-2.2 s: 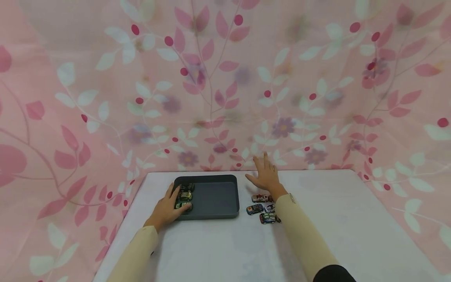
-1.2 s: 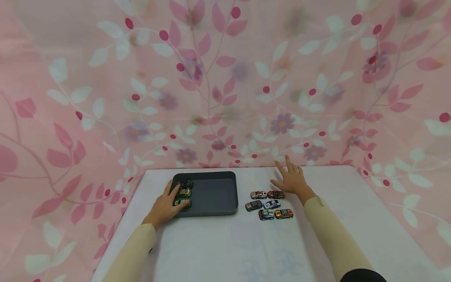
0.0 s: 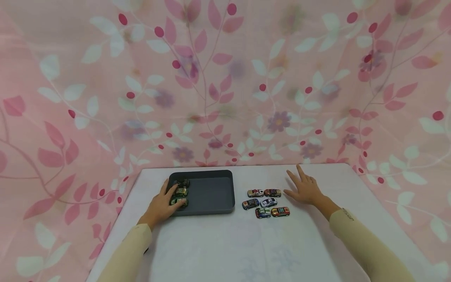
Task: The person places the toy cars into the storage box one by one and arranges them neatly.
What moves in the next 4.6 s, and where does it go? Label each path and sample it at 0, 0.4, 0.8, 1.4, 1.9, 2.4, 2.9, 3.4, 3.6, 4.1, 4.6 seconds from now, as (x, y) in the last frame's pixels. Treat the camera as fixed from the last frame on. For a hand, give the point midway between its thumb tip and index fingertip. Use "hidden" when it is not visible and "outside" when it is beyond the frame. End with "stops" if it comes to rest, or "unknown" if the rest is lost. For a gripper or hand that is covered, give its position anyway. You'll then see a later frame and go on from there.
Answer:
red and black toy car: (273, 193) (273, 193) (273, 193) (273, 193) (272, 192) (273, 191) (273, 187) (271, 184) (269, 183) (258, 179) (242, 179)
right hand: (285, 182) (281, 184) (279, 187) (275, 189) (274, 193) (274, 194) (274, 191) (272, 188) (270, 186) (259, 183) (242, 183)

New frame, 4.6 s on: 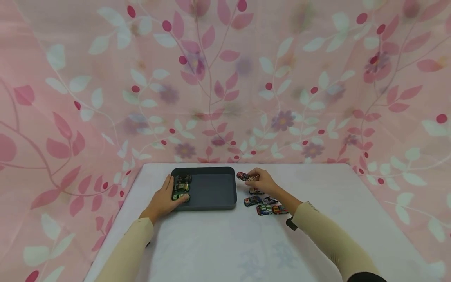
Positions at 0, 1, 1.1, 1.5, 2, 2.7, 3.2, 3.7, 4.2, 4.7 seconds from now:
red and black toy car: (245, 177) (211, 185) (211, 184) (207, 188) (201, 193) stops
right hand: (245, 180) (212, 188) (211, 187) (206, 191) (201, 195) (201, 196) (201, 196) (200, 196) (200, 187) (203, 177)

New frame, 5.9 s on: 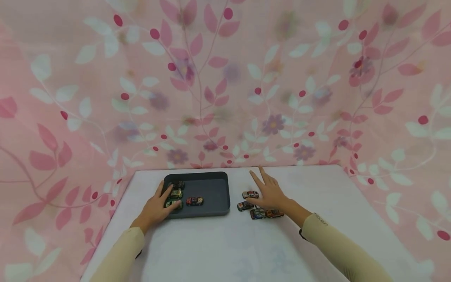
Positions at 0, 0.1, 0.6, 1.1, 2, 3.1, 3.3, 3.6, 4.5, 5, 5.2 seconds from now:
orange toy car: (275, 212) (275, 212) (275, 212) (275, 212) (275, 212) (276, 214) (276, 212) (273, 201) (216, 186) (204, 186) (201, 187)
right hand: (248, 186) (252, 187) (265, 199) (270, 204) (272, 213) (274, 218) (275, 216) (271, 205) (214, 189) (201, 188) (198, 189)

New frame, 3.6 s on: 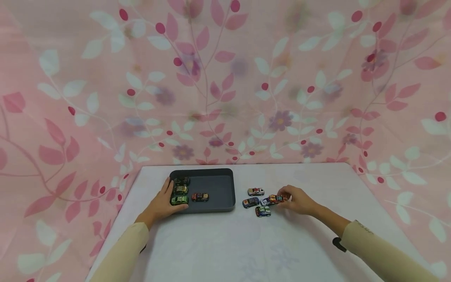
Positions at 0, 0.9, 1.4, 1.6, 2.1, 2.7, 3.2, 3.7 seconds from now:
orange toy car: (278, 199) (221, 182) (209, 183) (206, 184) (202, 186) (201, 187) (200, 187) hidden
right hand: (277, 203) (219, 186) (206, 185) (204, 186) (201, 187) stops

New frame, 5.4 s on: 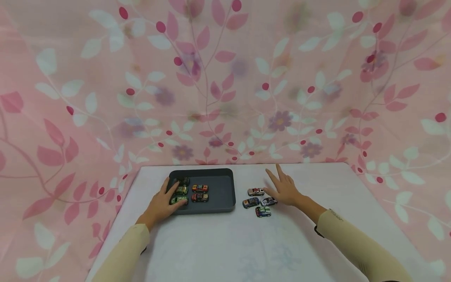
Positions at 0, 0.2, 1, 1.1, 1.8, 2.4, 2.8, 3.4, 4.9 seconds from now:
white and blue toy car: (269, 201) (269, 201) (269, 201) (268, 201) (271, 190) (235, 171) (209, 172) (205, 178) (202, 179)
right hand: (264, 180) (267, 185) (268, 204) (268, 204) (271, 193) (234, 175) (210, 175) (204, 179) (210, 169)

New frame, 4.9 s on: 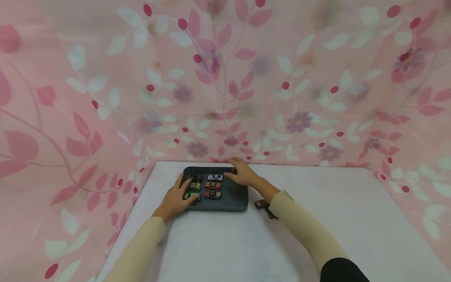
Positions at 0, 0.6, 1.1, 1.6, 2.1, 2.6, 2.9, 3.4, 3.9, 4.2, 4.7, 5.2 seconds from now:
green and white toy car: (277, 213) (277, 213) (277, 213) (277, 213) (277, 213) (281, 214) (283, 212) (278, 199) (243, 192) (233, 192) stops
right hand: (224, 167) (264, 166) (276, 181) (275, 203) (271, 215) (273, 218) (279, 213) (273, 203) (239, 194) (229, 194) stops

